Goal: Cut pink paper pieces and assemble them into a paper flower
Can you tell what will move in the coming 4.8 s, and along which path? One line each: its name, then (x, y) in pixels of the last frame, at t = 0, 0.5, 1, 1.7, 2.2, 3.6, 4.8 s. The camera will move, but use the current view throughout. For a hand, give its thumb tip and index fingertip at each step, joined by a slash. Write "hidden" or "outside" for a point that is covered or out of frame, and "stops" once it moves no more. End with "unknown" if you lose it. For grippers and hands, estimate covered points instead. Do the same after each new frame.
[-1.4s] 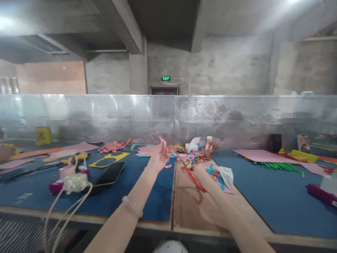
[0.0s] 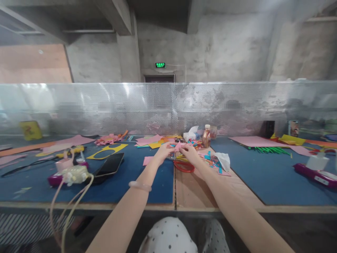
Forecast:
small pink paper piece: (179, 147) (179, 148) (178, 147) (179, 147) (179, 146) (179, 146) (176, 137)
left hand: (178, 149)/(178, 144) (179, 150)/(180, 147) (176, 150)/(177, 147) (178, 145)/(180, 149) (178, 146)/(177, 146) (180, 147)/(178, 147) (175, 137)/(174, 140)
right hand: (180, 147)/(179, 153) (181, 147)/(184, 152) (181, 150)/(183, 150) (180, 148)/(179, 148) (180, 146)/(179, 147) (181, 146)/(181, 145) (179, 139)/(180, 140)

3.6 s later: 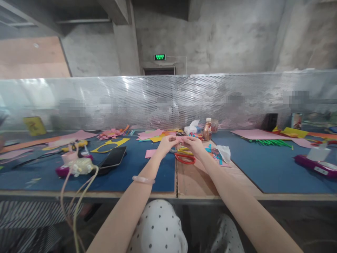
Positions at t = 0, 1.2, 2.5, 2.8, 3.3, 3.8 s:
small pink paper piece: (180, 139) (178, 130) (178, 130) (177, 130) (180, 141) (180, 142)
left hand: (182, 140)/(180, 140) (177, 130)/(176, 133) (177, 130)/(177, 132) (177, 131)/(177, 131) (178, 142)/(177, 142) (178, 143)/(177, 140)
right hand: (182, 139)/(183, 138) (181, 132)/(182, 132) (181, 132)/(182, 132) (181, 132)/(181, 133) (176, 145)/(177, 147) (174, 147)/(175, 148)

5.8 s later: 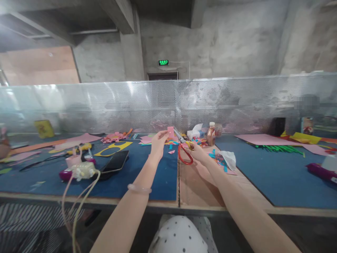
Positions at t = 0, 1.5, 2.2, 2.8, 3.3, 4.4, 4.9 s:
small pink paper piece: (171, 131) (173, 132) (174, 127) (176, 127) stops
left hand: (170, 133)/(169, 132) (172, 130)/(172, 126) (175, 128)/(174, 121) (176, 128)/(175, 122) stops
right hand: (183, 148)/(184, 148) (180, 148)/(184, 150) (178, 150)/(179, 154) (180, 149)/(180, 154) (180, 149)/(182, 155) (182, 142)/(184, 151) unknown

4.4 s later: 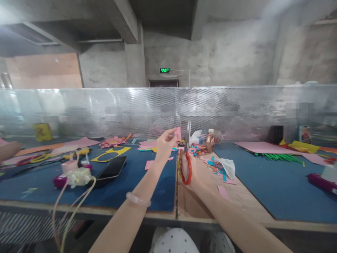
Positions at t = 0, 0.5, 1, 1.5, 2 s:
red and yellow handled scissors: (187, 155) (185, 155) (182, 155) (179, 155) hidden
small pink paper piece: (177, 134) (176, 133) (172, 128) stops
left hand: (178, 135)/(177, 128) (176, 134)/(175, 127) (173, 130)/(171, 123) stops

